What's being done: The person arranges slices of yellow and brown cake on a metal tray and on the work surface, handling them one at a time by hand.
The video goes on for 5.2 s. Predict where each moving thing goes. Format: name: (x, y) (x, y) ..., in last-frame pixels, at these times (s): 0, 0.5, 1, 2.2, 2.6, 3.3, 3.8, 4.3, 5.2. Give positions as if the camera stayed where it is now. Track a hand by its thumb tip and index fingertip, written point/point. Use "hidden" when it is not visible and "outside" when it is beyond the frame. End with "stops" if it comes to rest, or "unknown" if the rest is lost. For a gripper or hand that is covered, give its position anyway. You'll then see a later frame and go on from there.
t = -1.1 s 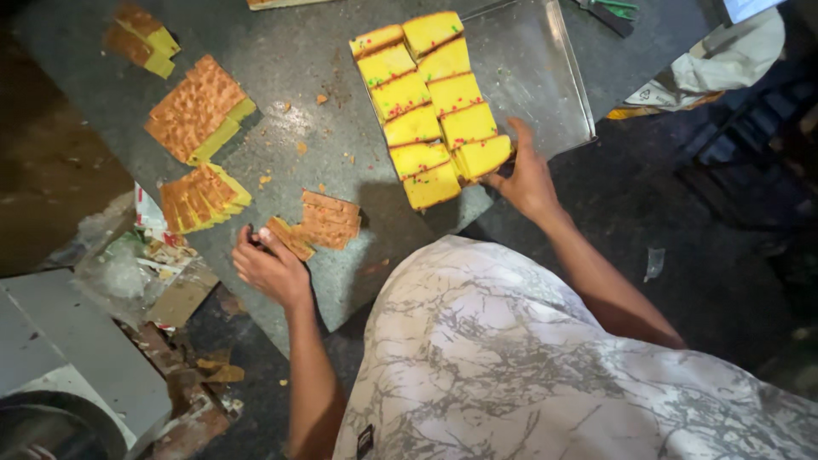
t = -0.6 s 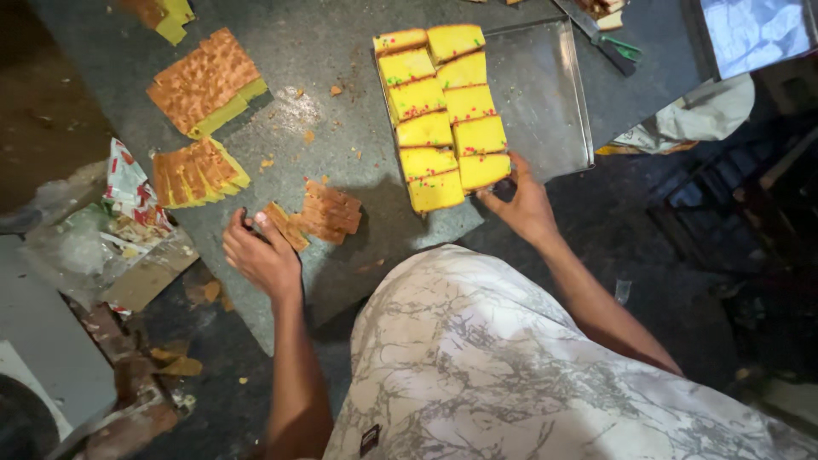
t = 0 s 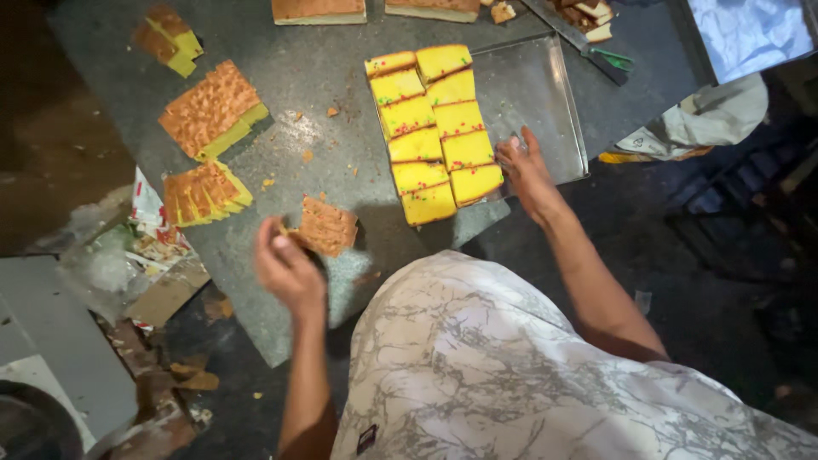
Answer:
small yellow cake piece with brown crust: (169, 41) (169, 41) (169, 41) (159, 48) (168, 32) (561, 76) (539, 139) (530, 139) (530, 151)
left hand: (287, 235)/(274, 219) (388, 135)/(377, 127) (369, 129)/(382, 119) (219, 239)/(182, 245) (225, 234)/(189, 239) (234, 224)/(202, 227) (238, 223)/(208, 227) stops
right hand: (510, 147)/(519, 133) (505, 134)/(506, 121) (509, 69)/(473, 77) (172, 60)/outside (175, 9)/outside (577, 55)/(576, 51) (537, 146)/(545, 105) (538, 167)/(530, 120) (548, 172)/(525, 135)

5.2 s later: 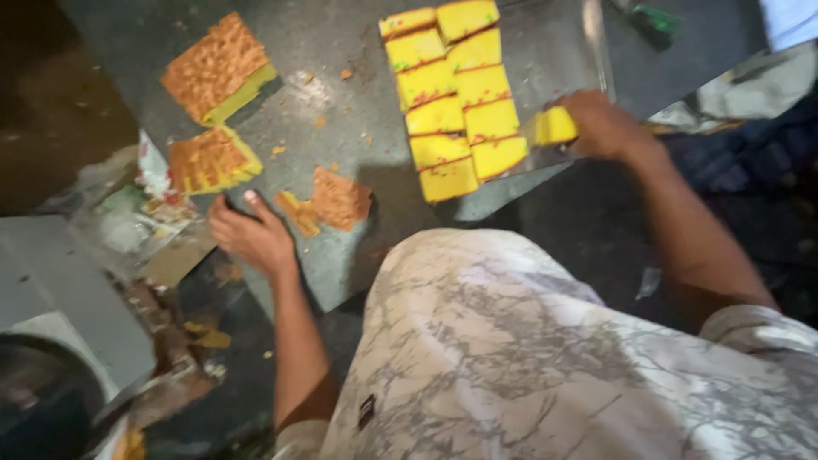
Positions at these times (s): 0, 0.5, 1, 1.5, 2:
small yellow cake piece with brown crust: (553, 126) (532, 149) (506, 173) stops
left hand: (249, 192)/(217, 195) (243, 191)/(212, 196) (237, 203)/(185, 212) (232, 184)/(139, 176) (228, 182)/(152, 177)
right hand: (569, 149)/(549, 108) (548, 177)/(521, 131) (403, 140)/(392, 88) (340, 203)/(322, 157) (360, 197)/(347, 155)

